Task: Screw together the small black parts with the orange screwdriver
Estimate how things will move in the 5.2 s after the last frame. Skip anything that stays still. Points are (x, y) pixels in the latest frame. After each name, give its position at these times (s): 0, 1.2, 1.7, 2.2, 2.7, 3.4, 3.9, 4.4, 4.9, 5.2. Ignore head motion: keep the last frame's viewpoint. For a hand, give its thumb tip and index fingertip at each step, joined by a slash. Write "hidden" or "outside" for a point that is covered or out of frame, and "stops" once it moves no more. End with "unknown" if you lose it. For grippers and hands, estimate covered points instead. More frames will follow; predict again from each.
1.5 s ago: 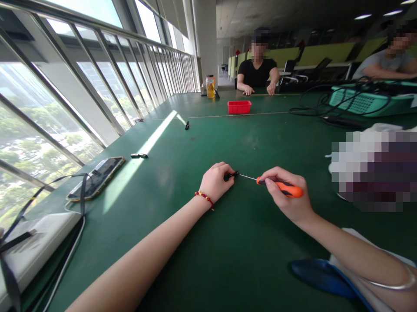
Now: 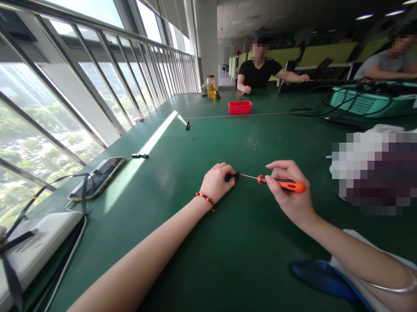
orange screwdriver: (279, 183) (273, 176) (275, 176) (278, 186) (280, 184) (276, 187) (283, 187) (266, 177) (262, 180) (262, 181)
small black plastic assembly: (231, 176) (232, 176) (232, 176) (232, 176) (232, 176) (231, 176) (231, 174) (251, 177) (251, 181) (251, 182)
left hand: (232, 178)/(235, 178) (232, 178)/(235, 178) (232, 178)/(235, 179) (232, 178)/(235, 179) (232, 178)/(235, 178) (232, 178)/(235, 178) (231, 177)/(235, 175) (248, 181)/(252, 179) (251, 187)/(247, 184) (249, 186)/(248, 185)
right hand: (266, 179)/(269, 171) (265, 182)/(274, 164) (266, 181)/(274, 164) (264, 182)/(271, 164) (264, 179)/(269, 166) (262, 185)/(265, 179) (267, 181)/(262, 181) (255, 182)/(254, 176) (253, 186)/(251, 183) (252, 187)/(251, 184)

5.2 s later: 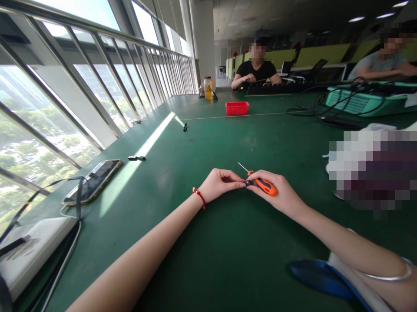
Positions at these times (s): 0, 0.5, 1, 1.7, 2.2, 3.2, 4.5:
orange screwdriver: (259, 181) (260, 180) (253, 181) (243, 173) (249, 169) stops
small black plastic assembly: (248, 183) (248, 181) (242, 182) (236, 173) stops
left hand: (247, 187)/(245, 185) (245, 182)/(248, 182) (241, 185)/(243, 185) (229, 174)/(233, 175) (228, 173)/(232, 173) (229, 172)/(233, 171) (233, 174)/(232, 174)
right hand: (249, 188)/(248, 185) (250, 186)/(250, 184) (247, 187)/(247, 183) (238, 178)/(236, 175) (241, 173)/(240, 171) (239, 174)/(236, 174) (241, 174)/(237, 174)

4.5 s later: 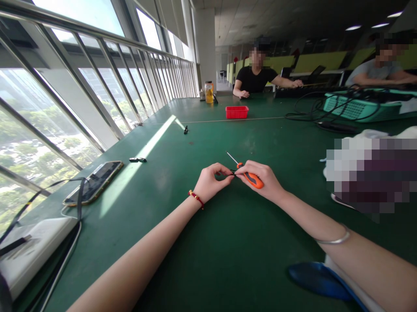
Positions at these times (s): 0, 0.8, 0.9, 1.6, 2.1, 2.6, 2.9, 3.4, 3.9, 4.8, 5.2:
orange screwdriver: (248, 174) (245, 175) (247, 175) (256, 164) (256, 165) (256, 166) (255, 166) (255, 166) (254, 167) (259, 160) (267, 159)
small black plastic assembly: (234, 174) (234, 176) (234, 176) (235, 175) (213, 171) (154, 175) (151, 175) (152, 175) (153, 176) (229, 176) (234, 174)
left hand: (232, 177)/(231, 176) (232, 179)/(234, 177) (233, 180)/(234, 178) (235, 183)/(236, 184) (213, 175)/(215, 175) (152, 174)/(150, 174) (148, 175)/(143, 175) (153, 175)/(148, 177) (154, 176)/(149, 177) (227, 176)/(228, 176) (232, 175)/(234, 176)
right hand: (240, 177)/(236, 177) (240, 180)/(236, 177) (240, 180)/(237, 177) (250, 167)/(247, 167) (249, 167)/(246, 167) (249, 168)/(246, 168) (249, 169)/(246, 168) (248, 169)/(245, 169) (248, 170)/(245, 169) (250, 164)/(253, 163) (258, 159)/(261, 163)

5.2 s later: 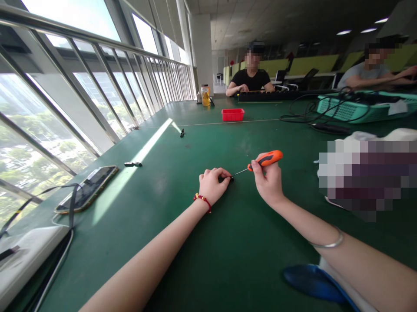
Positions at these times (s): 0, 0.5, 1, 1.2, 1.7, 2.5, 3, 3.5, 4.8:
orange screwdriver: (261, 162) (260, 162) (262, 165) (261, 166) (264, 162) (264, 171) (264, 166) (265, 167) (255, 168)
right hand: (252, 162)/(256, 166) (251, 163)/(255, 168) (250, 165)/(257, 170) (249, 167)/(256, 169) (251, 167)/(259, 161) (249, 166)/(254, 164) (250, 165)/(255, 164) (249, 166)/(255, 163) (246, 168)/(248, 166)

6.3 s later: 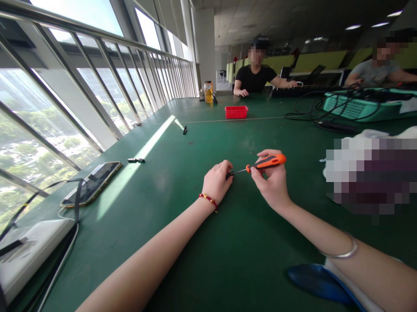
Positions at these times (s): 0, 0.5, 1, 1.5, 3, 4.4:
orange screwdriver: (263, 164) (266, 171) (269, 171) (268, 169) (264, 163) (264, 162)
right hand: (250, 168)/(259, 159) (251, 168)/(257, 165) (254, 167)/(259, 171) (250, 167)/(259, 161) (249, 171)/(258, 157) (249, 170)/(262, 158)

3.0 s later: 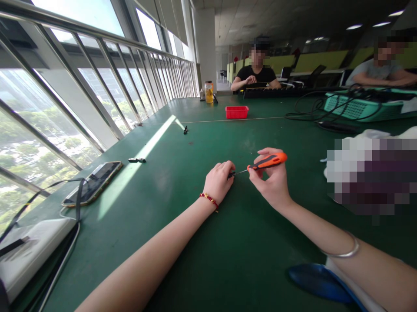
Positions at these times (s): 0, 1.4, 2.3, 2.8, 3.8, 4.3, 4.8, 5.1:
orange screwdriver: (265, 163) (265, 162) (255, 169) (250, 170) stops
small black plastic assembly: (231, 174) (230, 173) (233, 173) (238, 170) stops
left hand: (230, 178)/(234, 173) (233, 177)/(233, 174) (236, 175)/(234, 174) (239, 174)/(238, 171) (240, 174)/(239, 176) (238, 173)/(239, 173) (236, 176)/(239, 174) (236, 175)/(238, 174)
right hand: (249, 170)/(259, 157) (250, 170)/(262, 158) (248, 170)/(244, 168) (243, 175)/(241, 171) stops

